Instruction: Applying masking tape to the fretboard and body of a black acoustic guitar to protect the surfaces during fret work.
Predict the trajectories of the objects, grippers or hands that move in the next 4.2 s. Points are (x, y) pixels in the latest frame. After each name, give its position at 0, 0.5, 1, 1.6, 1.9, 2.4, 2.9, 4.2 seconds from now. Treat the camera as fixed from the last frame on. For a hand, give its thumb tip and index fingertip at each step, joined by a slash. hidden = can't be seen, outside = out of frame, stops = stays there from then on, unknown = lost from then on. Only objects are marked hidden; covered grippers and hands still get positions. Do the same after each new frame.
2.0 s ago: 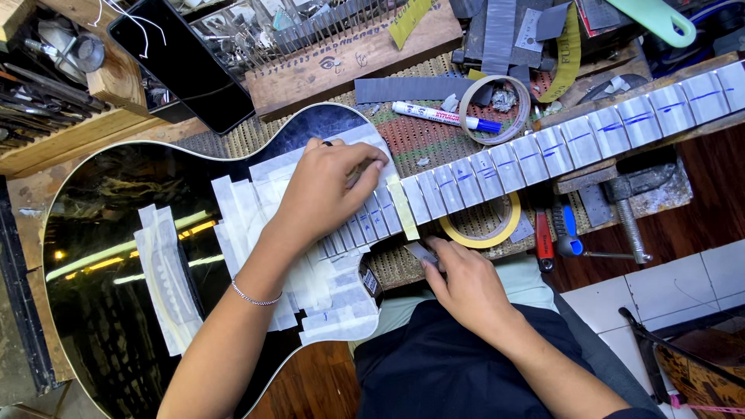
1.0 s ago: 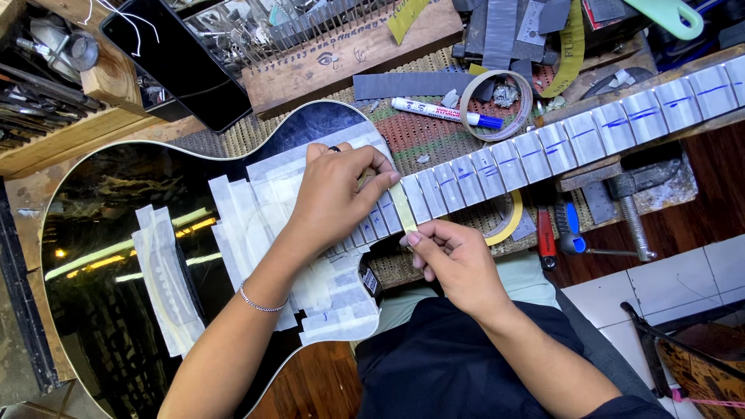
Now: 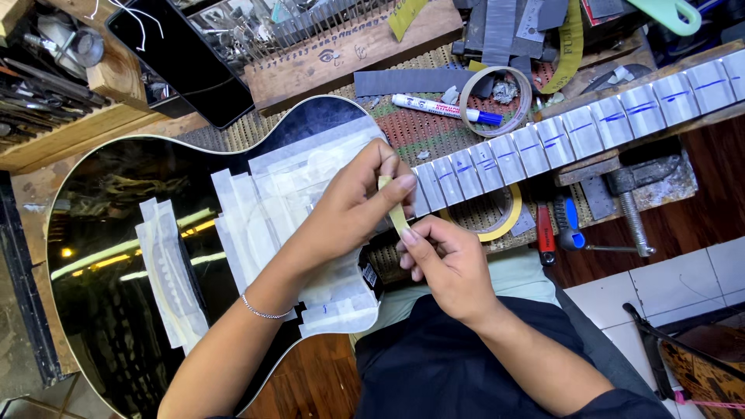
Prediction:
yellow masking tape roll: (481, 207) (481, 207) (481, 207) (481, 207) (481, 207) (484, 223) (485, 264) (498, 272)
left hand: (417, 186)/(396, 188) (401, 262)/(413, 298) outside/(589, 333) outside/(444, 326) (459, 286)/(455, 249) (485, 265)/(486, 252) (486, 313)/(479, 296) (467, 315)/(481, 309)
right hand: (410, 232)/(403, 255) (426, 270)/(399, 249) (585, 264)/(505, 226) (465, 405)/(409, 329) (507, 302)/(494, 280) (546, 208)/(537, 193) (488, 324)/(473, 274) (495, 328)/(490, 309)

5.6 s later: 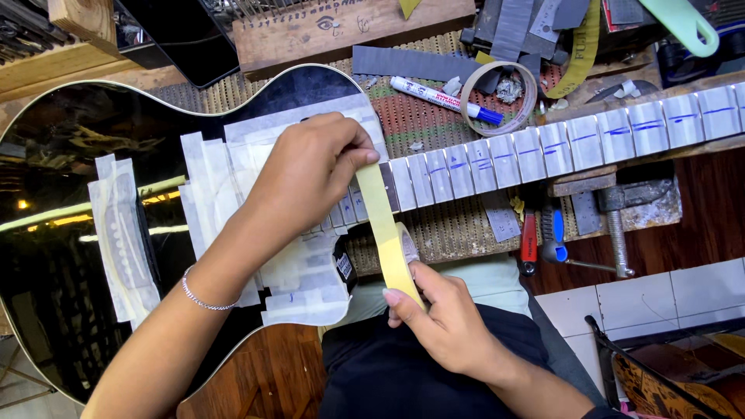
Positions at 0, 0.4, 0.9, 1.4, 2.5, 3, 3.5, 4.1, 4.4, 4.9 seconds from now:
yellow masking tape roll: (402, 268) (404, 267) (401, 266) (402, 266) (401, 265) (399, 265) (399, 261) (401, 270) (411, 279) (418, 296)
left hand: (370, 153)/(363, 160) (380, 151)/(370, 156) (386, 151)/(376, 152) (386, 151)/(377, 148) (389, 151)/(376, 149) (387, 150)/(378, 150) (389, 150)/(378, 150) (380, 139)/(376, 126) (388, 188)/(382, 179) (399, 237)/(401, 218)
right hand: (387, 295)/(395, 305) (395, 280)/(401, 304) (394, 281)/(397, 303) (395, 282)/(398, 303) (398, 281)/(398, 302) (403, 278)/(398, 297) (398, 274)/(398, 298) (424, 260)/(395, 281) (423, 261)/(399, 287) (434, 282)/(411, 302)

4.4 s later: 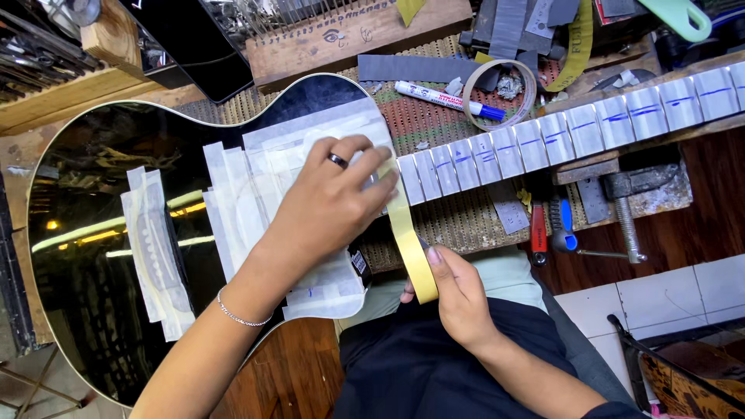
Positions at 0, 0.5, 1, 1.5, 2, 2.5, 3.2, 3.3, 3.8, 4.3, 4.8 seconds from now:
yellow masking tape roll: (420, 268) (425, 279) (428, 284) (425, 281) (425, 281) (420, 280) (425, 292) (424, 295) (419, 296) (414, 299) (411, 300)
small metal cutter blade: hidden (426, 245) (426, 245) (426, 245) (426, 245) (426, 245) (426, 245) (426, 245) (421, 239) (416, 232) (409, 223)
left hand: (394, 182)/(388, 174) (407, 227)/(408, 210) (384, 225)/(407, 203) (390, 208)/(398, 205) (389, 207)/(402, 201) (389, 205)/(399, 201) (398, 261)/(414, 231) (412, 268)/(420, 242) (405, 268)/(424, 247) (406, 274)/(421, 249) (402, 277)/(420, 256)
right hand: (431, 251)/(410, 278) (442, 269)/(422, 291) (449, 277)/(423, 291) (443, 274)/(420, 290) (445, 276)/(419, 290) (437, 274)/(415, 288) (440, 279)/(418, 299) (439, 279)/(416, 304) (415, 254)/(418, 236) (421, 246)/(425, 234) (429, 215)/(420, 217)

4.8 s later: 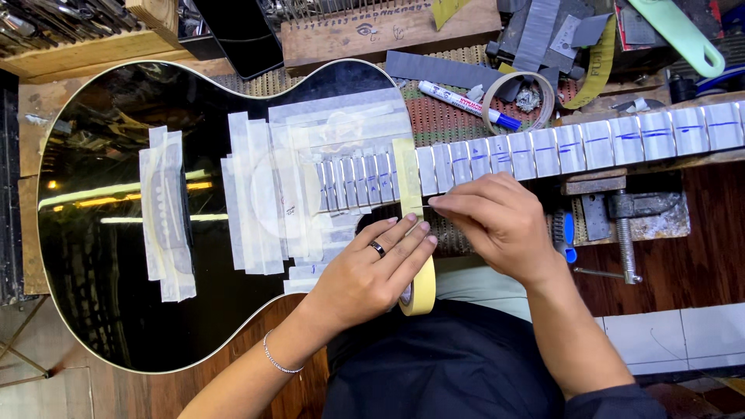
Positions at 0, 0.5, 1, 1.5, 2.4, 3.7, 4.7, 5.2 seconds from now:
yellow masking tape roll: (418, 280) (417, 281) (416, 282) (416, 282) (418, 281) (418, 271) (412, 272) (445, 278)
small metal cutter blade: (427, 204) hidden hidden hidden hidden (497, 220) (483, 263) (543, 260)
left hand: (413, 257)/(432, 240) (413, 258)/(432, 239) (411, 259)/(432, 239) (411, 259)/(432, 239) (413, 257)/(434, 237) (413, 268)/(434, 252) (410, 286)/(432, 274) (417, 264)/(421, 245)
right hand: (446, 201)/(437, 201) (428, 201)/(420, 205) (420, 205)/(411, 208) (429, 199)/(416, 205) (432, 204)/(420, 208) (495, 232)/(491, 221) (499, 265)/(500, 256) (552, 267)/(554, 260)

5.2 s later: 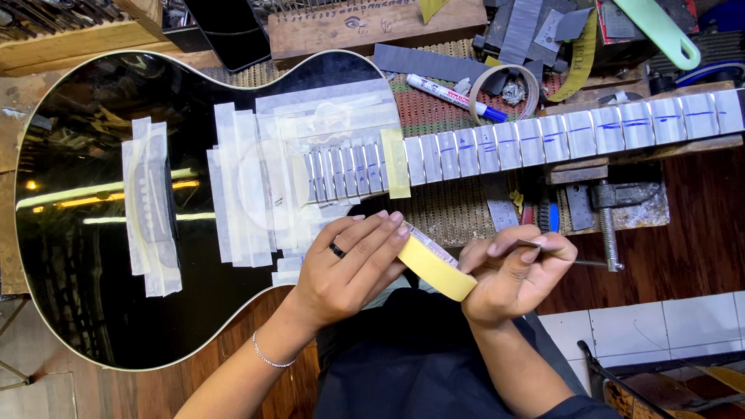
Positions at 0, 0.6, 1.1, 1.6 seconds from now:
yellow masking tape roll: (433, 263) (430, 257) (471, 226) (459, 206)
small metal cutter blade: (529, 244) (531, 199) (580, 204) (444, 255)
left hand: (405, 251)/(409, 231) (416, 290)/(416, 270) (449, 221)/(437, 217) (433, 251)/(436, 251)
right hand: (537, 252)/(539, 245) (544, 212)/(547, 203) (595, 216)/(602, 208) (465, 253)/(459, 220)

